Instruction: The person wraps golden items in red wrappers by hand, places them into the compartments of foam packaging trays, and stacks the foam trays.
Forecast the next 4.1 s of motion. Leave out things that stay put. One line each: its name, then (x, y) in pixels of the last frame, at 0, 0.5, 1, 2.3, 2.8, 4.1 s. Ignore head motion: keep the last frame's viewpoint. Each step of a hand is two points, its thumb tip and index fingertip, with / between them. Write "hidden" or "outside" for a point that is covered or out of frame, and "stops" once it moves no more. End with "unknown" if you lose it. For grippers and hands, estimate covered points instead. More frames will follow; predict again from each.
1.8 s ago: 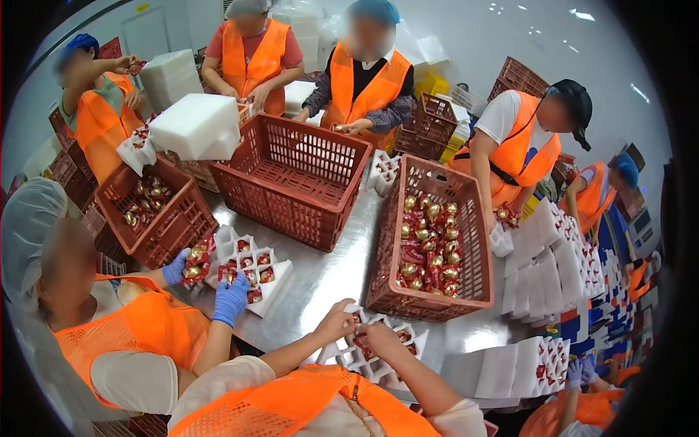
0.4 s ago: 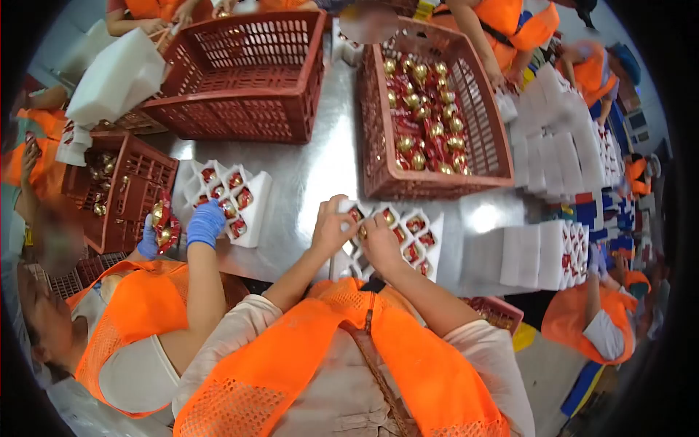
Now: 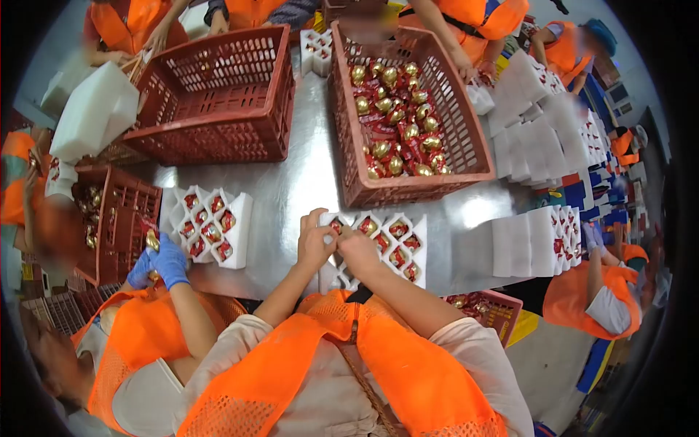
golden egg in red wrapper: hidden hidden (414, 133) (335, 254) stops
left hand: (335, 238)/(333, 237) (359, 239)/(347, 218) (363, 242)/(356, 215) (322, 270)/(316, 245) (330, 265)/(322, 255) (329, 261)/(315, 260)
right hand: (342, 247)/(343, 243) (396, 182)/(393, 177) (426, 137)/(421, 129) (333, 261)/(340, 242) (342, 265)/(341, 255) (415, 151)/(413, 126)

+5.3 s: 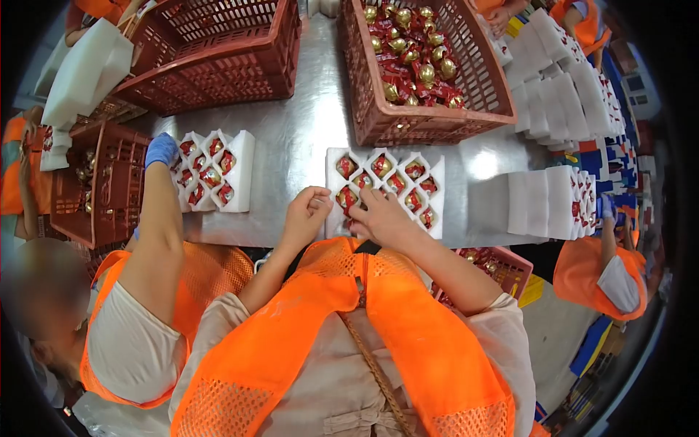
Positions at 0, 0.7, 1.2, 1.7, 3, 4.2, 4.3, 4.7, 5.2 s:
golden egg in red wrapper: hidden hidden hidden hidden (423, 229) (396, 216) stops
left hand: (329, 204)/(329, 196) (323, 213)/(317, 198) (327, 215)/(322, 199) (328, 210)/(325, 197) (418, 237)/(416, 208) (341, 222)/(336, 199) (322, 218)/(314, 198) (316, 222)/(309, 206) (336, 196)/(326, 188)
right hand: (363, 224)/(360, 210) (367, 223)/(359, 213) (366, 228)/(363, 224) (390, 165)/(390, 162) (413, 252)/(445, 200) (396, 222)/(393, 218) (400, 223)/(397, 222) (403, 223)/(402, 206) (391, 219)/(390, 216)

